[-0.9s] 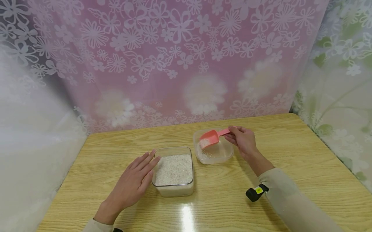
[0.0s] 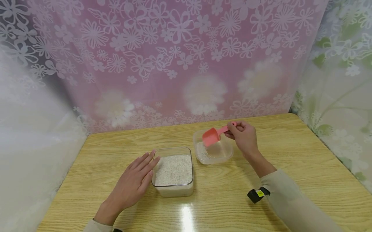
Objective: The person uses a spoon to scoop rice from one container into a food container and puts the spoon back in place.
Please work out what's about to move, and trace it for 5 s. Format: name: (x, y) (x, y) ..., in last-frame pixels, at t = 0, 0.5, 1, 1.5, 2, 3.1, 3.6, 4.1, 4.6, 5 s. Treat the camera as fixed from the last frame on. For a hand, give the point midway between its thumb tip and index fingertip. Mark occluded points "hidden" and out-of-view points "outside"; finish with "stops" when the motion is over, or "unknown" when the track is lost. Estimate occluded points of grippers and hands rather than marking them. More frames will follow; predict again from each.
pink plastic scoop: (214, 135) (217, 135) (220, 130) (220, 127) (196, 148) (183, 170) (182, 170) (182, 169) (182, 168) (185, 164)
right hand: (232, 125) (234, 126) (243, 122) (246, 121) (221, 136) (200, 157) (201, 157) (203, 158) (206, 156) (209, 152)

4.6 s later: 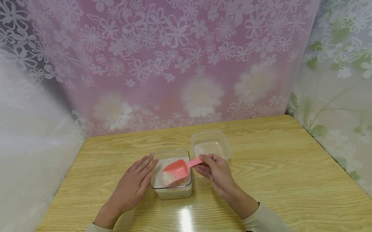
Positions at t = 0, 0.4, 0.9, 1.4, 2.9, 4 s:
pink plastic scoop: (181, 169) (183, 165) (186, 159) (197, 146) (223, 142) (221, 144)
right hand: (204, 157) (207, 153) (210, 148) (221, 136) (243, 136) (241, 134)

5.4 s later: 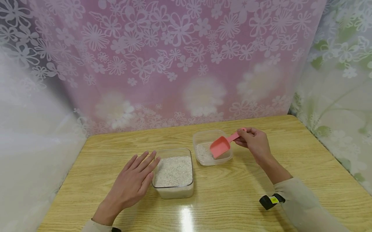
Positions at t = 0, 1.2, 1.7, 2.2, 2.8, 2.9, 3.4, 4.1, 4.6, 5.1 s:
pink plastic scoop: (224, 144) (226, 141) (224, 139) (206, 142) (187, 155) (186, 156) (184, 162) stops
right hand: (242, 131) (246, 129) (246, 127) (230, 128) (199, 145) (198, 146) (199, 150) (199, 150) (201, 149) (206, 148)

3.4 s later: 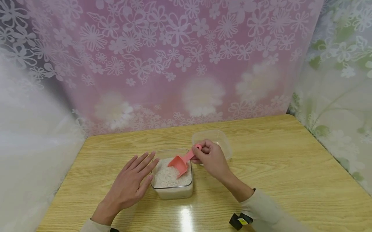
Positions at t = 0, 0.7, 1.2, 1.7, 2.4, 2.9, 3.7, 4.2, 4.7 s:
pink plastic scoop: (183, 162) (182, 163) (183, 163) (184, 161) (186, 155) (188, 155) (212, 141) (229, 142) (232, 145)
right hand: (197, 150) (198, 150) (200, 149) (205, 148) (210, 142) (213, 143) (236, 134) (251, 136) (254, 137)

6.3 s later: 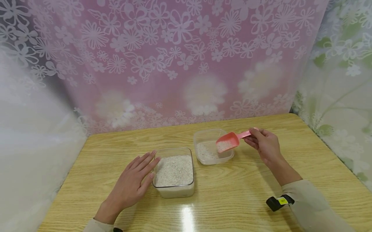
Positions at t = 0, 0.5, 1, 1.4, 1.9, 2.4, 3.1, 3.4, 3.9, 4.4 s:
pink plastic scoop: (231, 140) (231, 140) (232, 140) (230, 140) (230, 141) (232, 139) (227, 136) (215, 139) (198, 149) (187, 157)
right hand: (253, 129) (252, 127) (250, 126) (248, 126) (245, 125) (252, 126) (251, 127) (239, 128) (219, 134) (207, 141)

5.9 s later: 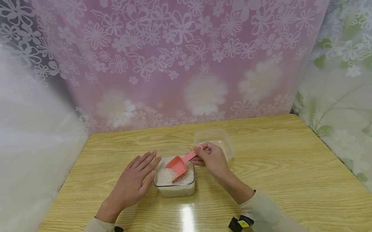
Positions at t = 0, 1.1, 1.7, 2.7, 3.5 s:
pink plastic scoop: (180, 164) (186, 157) (189, 153) (215, 133) (219, 136)
right hand: (199, 149) (208, 143) (212, 140) (237, 126) (242, 130)

